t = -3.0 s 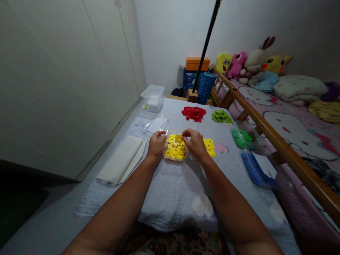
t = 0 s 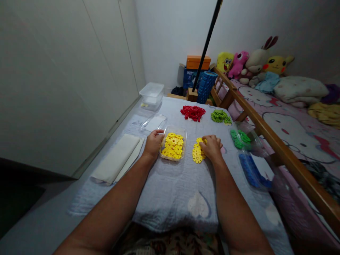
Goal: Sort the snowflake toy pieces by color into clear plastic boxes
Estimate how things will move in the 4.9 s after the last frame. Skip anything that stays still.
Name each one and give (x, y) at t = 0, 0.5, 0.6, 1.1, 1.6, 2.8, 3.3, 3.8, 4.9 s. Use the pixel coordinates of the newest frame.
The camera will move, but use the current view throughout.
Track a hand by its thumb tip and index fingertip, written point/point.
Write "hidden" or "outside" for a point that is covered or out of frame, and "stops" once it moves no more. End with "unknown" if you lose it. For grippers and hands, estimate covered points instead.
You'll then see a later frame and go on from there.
yellow snowflake piece: (202, 142) (200, 142) (199, 141) (182, 143) hidden hidden hidden hidden hidden
right hand: (201, 143)/(200, 140) (201, 141)/(202, 141) (201, 138)/(201, 140) (187, 142)/(185, 142) (200, 138)/(197, 136) (191, 140)/(190, 140) (189, 140)/(187, 139) (213, 139)/(210, 138) (206, 142)/(204, 140)

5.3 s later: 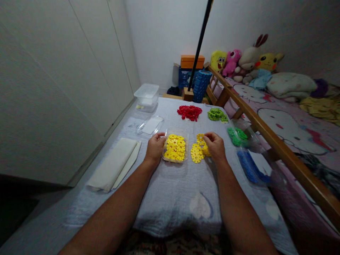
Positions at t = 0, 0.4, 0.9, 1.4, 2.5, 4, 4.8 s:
yellow snowflake piece: (200, 138) (180, 141) hidden hidden hidden hidden hidden
yellow snowflake piece: hidden hidden hidden (202, 142) (178, 142) hidden hidden
right hand: (203, 137)/(203, 138) (184, 143)/(183, 143) (198, 138)/(195, 137) (202, 143)/(203, 141) (182, 141)/(179, 142) (193, 139)/(192, 141) (199, 137)/(196, 137)

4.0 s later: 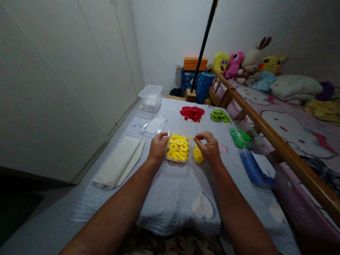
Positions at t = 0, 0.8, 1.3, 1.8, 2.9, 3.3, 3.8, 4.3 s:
yellow snowflake piece: hidden hidden hidden hidden hidden hidden (200, 150) (189, 143)
right hand: (196, 139)/(195, 141) (202, 137)/(199, 137) (209, 155)/(209, 152) (212, 150)/(214, 152) (203, 142)/(201, 142) (196, 155)/(197, 148) (199, 148)/(199, 148) (193, 141)/(194, 141)

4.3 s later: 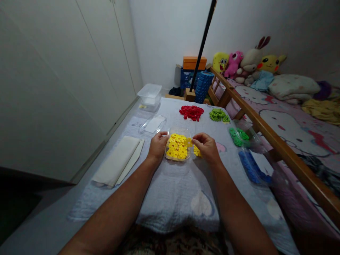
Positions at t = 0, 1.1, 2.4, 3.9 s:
right hand: (192, 140)/(193, 140) (198, 151)/(198, 148) (202, 149)/(201, 147) (198, 148)/(199, 145)

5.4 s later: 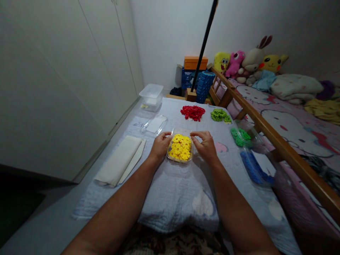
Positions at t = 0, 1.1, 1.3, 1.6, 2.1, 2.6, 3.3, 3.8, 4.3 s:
yellow snowflake piece: hidden (199, 137) (190, 138) hidden hidden hidden hidden hidden hidden
yellow snowflake piece: hidden hidden hidden hidden (199, 147) (199, 147) (183, 144) hidden hidden
right hand: (192, 137)/(189, 135) (200, 136)/(203, 138) (193, 137)/(193, 140) (189, 140)/(186, 140) (205, 143)/(204, 142) (201, 147)/(201, 146) (185, 144)/(185, 145) (187, 143)/(183, 142) (211, 151)/(208, 148)

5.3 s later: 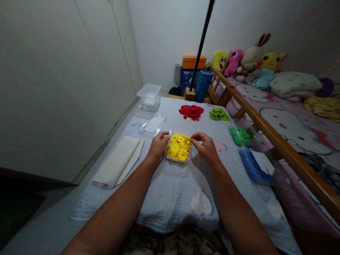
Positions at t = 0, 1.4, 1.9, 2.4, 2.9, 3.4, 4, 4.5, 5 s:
clear plastic box of yellow pieces: (179, 147) (179, 146) (179, 147) (178, 146) (179, 147) (181, 147) (189, 144) stops
clear plastic lid with white label: (153, 125) (153, 125) (153, 125) (153, 125) (153, 125) (153, 125) (153, 126) (160, 123) (191, 123)
yellow snowflake piece: hidden (202, 155) (193, 141) (181, 141) hidden hidden hidden hidden hidden
left hand: (173, 136)/(171, 134) (172, 137)/(171, 135) (172, 136)/(171, 135) (173, 136)/(171, 134) (172, 136)/(171, 134) (163, 135)/(163, 130) (155, 136)/(156, 135) (163, 134)/(163, 133) (188, 146)/(188, 146)
right hand: (191, 140)/(191, 141) (201, 153)/(202, 152) (194, 138)/(194, 138) (186, 141)/(182, 138) (190, 139)/(190, 134) (192, 140)/(193, 134) (199, 138)/(201, 134) (202, 135)/(204, 132) (195, 134)/(207, 124)

